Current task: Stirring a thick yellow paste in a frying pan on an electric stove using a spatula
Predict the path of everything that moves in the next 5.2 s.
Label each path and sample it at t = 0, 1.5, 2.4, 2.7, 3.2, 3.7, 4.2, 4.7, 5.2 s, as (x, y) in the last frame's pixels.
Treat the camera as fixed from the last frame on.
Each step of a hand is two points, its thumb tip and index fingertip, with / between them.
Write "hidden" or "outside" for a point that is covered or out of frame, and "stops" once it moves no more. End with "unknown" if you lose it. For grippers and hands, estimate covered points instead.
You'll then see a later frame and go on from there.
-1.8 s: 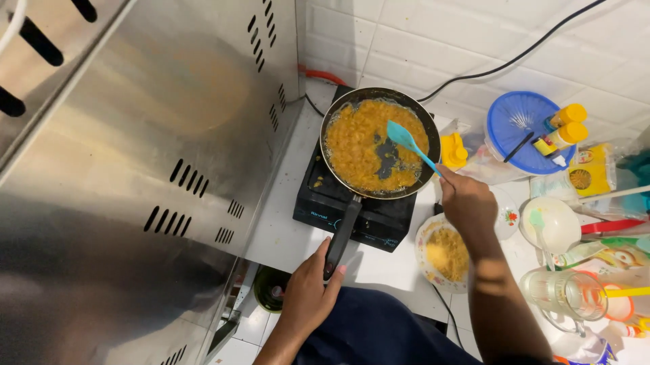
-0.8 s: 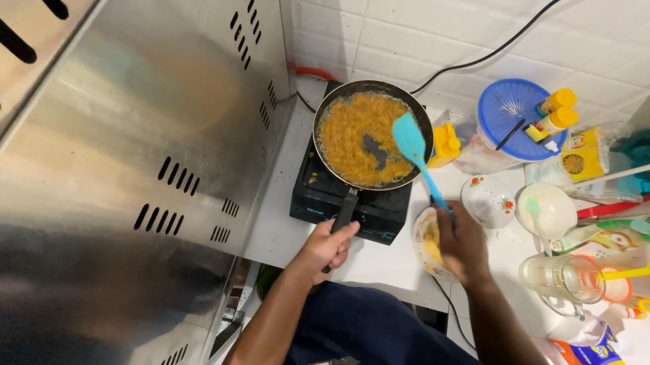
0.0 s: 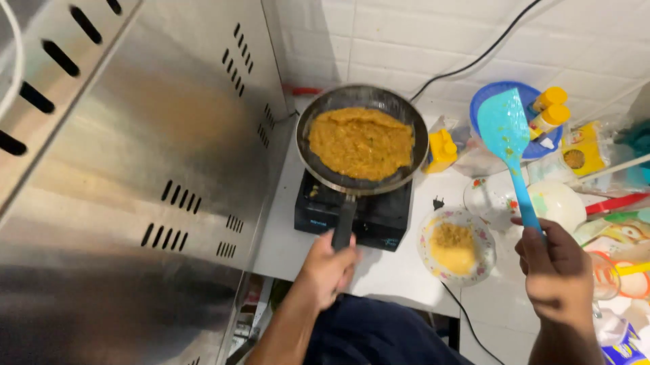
light blue spatula: (515, 167) (470, 173) (392, 150) (413, 156) (434, 142) (385, 154) (437, 145) (392, 154) (432, 140)
left hand: (359, 253)/(350, 246) (350, 253)/(343, 249) (331, 238)/(328, 235) (332, 242)/(323, 228) (332, 247)/(320, 226) stops
right hand: (531, 228)/(516, 225) (503, 221)/(495, 221) (427, 159)/(419, 153) (445, 168)/(439, 171) (465, 160)/(455, 160) (424, 170)/(407, 166) (466, 165)/(457, 159) (430, 185)/(418, 169) (468, 158)/(455, 149)

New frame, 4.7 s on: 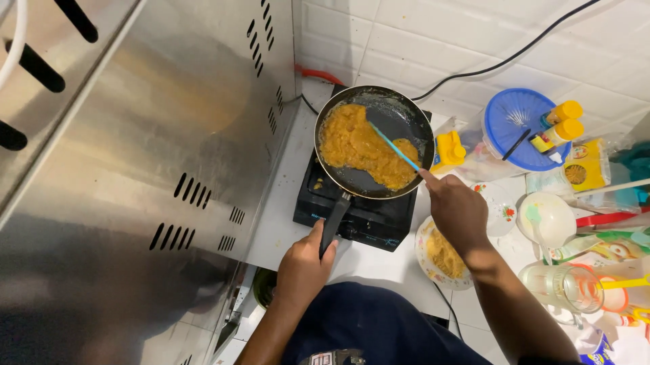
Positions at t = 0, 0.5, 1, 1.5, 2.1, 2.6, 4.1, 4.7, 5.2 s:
black frying pan: (374, 142) (374, 144) (375, 144) (375, 145) (374, 145) (375, 143) (383, 146) stops
light blue spatula: (398, 151) (440, 141) (415, 176) (383, 176) (421, 154) (428, 152) (351, 105) (415, 89) (408, 184)
left hand: (335, 245)/(322, 221) (336, 244)/(322, 223) (332, 241)/(323, 225) (333, 243)/(323, 227) (333, 243)/(322, 227) (334, 244)/(318, 221) (329, 243)/(308, 223) (327, 237)/(308, 233) (341, 239)/(322, 242)
right hand: (434, 187)/(423, 170) (476, 163)/(462, 152) (435, 193)/(428, 185) (431, 212)/(419, 199) (450, 179)/(450, 173) (457, 176)/(454, 167) (376, 67)/(362, 84) (453, 78)/(437, 81) (432, 180)/(435, 189)

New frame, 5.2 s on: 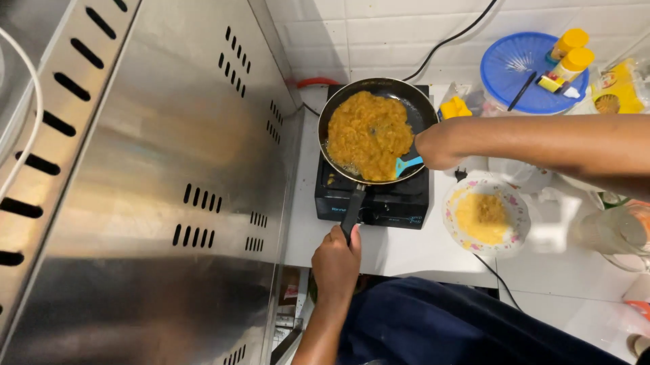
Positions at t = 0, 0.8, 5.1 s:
light blue spatula: (412, 162) (371, 138) (396, 145)
right hand: (434, 153)/(441, 161) (380, 142)/(380, 153) (426, 144)/(413, 140)

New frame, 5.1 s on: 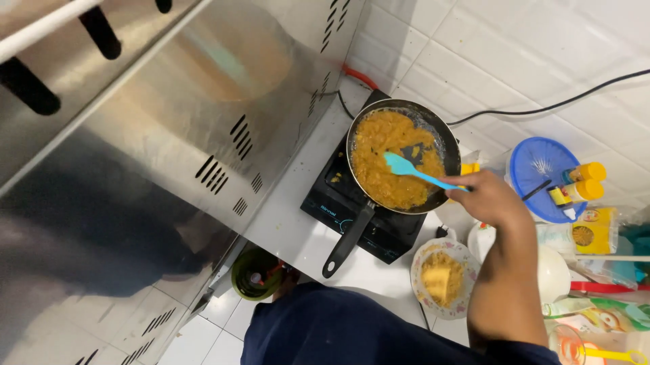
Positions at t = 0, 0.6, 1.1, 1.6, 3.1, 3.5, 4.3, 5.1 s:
light blue spatula: (424, 176) (416, 149) (419, 181) (456, 177) (434, 187) (430, 187) (425, 150) (427, 180)
right hand: (453, 191)/(440, 180) (434, 166)/(425, 157) (451, 194)/(438, 185) (485, 194)/(471, 181) (465, 202)/(461, 197) (460, 197)/(454, 198) (446, 173)/(438, 159) (462, 190)/(449, 187)

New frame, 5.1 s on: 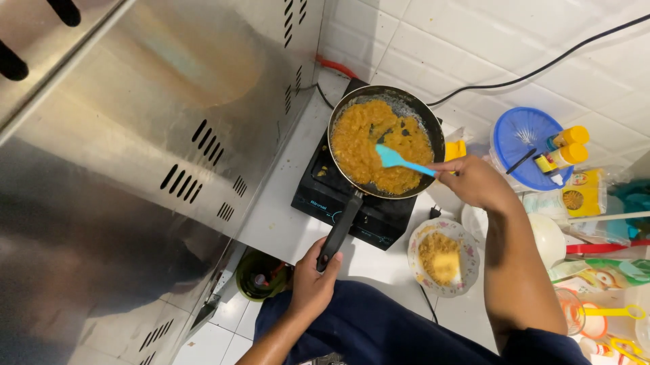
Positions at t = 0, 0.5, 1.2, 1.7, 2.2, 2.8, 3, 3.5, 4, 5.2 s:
light blue spatula: (409, 165) (440, 165) (445, 173) (376, 100) (403, 88) (428, 184) (398, 177) (405, 169) (407, 172) (437, 175)
left hand: (338, 254)/(341, 245) (339, 254)/(340, 243) (338, 254)/(340, 247) (344, 244)/(336, 229) (341, 239)/(332, 224) (344, 241)/(337, 232) (347, 243)/(341, 238) (341, 264)/(328, 229) (342, 263)/(325, 231) (336, 256)/(325, 232)
right hand: (444, 171)/(431, 169) (465, 181)/(453, 177) (485, 181)/(475, 168) (407, 76)/(405, 82) (455, 74)/(434, 77) (461, 169)/(462, 180) (426, 172)/(428, 188) (426, 191)/(418, 190) (417, 200)/(422, 195) (455, 191)/(454, 187)

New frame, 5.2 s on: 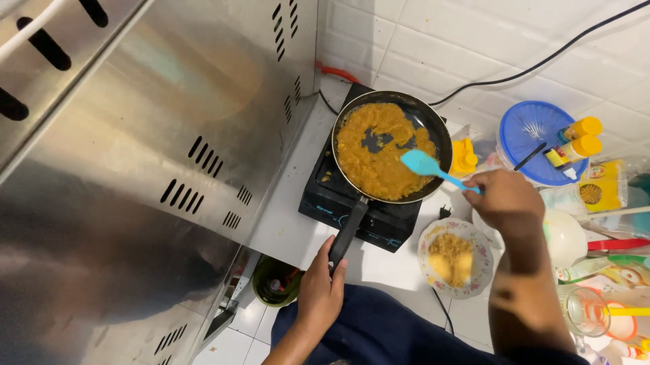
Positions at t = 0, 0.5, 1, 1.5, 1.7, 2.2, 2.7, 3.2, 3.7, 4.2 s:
black frying pan: (392, 147) (393, 147) (391, 148) (392, 147) (393, 148) (392, 149) (390, 150) (395, 148) (401, 147) (411, 140)
light blue spatula: (444, 175) (432, 175) (409, 134) (456, 128) (436, 178) (405, 158) (425, 169) (410, 142) (466, 176) (494, 179)
left hand: (343, 261)/(333, 237) (344, 261)/(333, 237) (346, 259)/(339, 238) (348, 258)/(340, 237) (347, 258)/(339, 238) (349, 261)/(338, 238) (349, 262)/(338, 238) (349, 260)/(340, 239) (364, 258)/(354, 255) (375, 261)/(366, 253)
right hand: (463, 191)/(462, 187) (465, 183)/(462, 177) (433, 144)/(430, 143) (498, 155)/(480, 135) (456, 182)/(447, 179) (437, 172)/(439, 186) (449, 179)/(444, 175) (431, 167)/(423, 160) (486, 212)/(485, 197) (520, 222)/(520, 205)

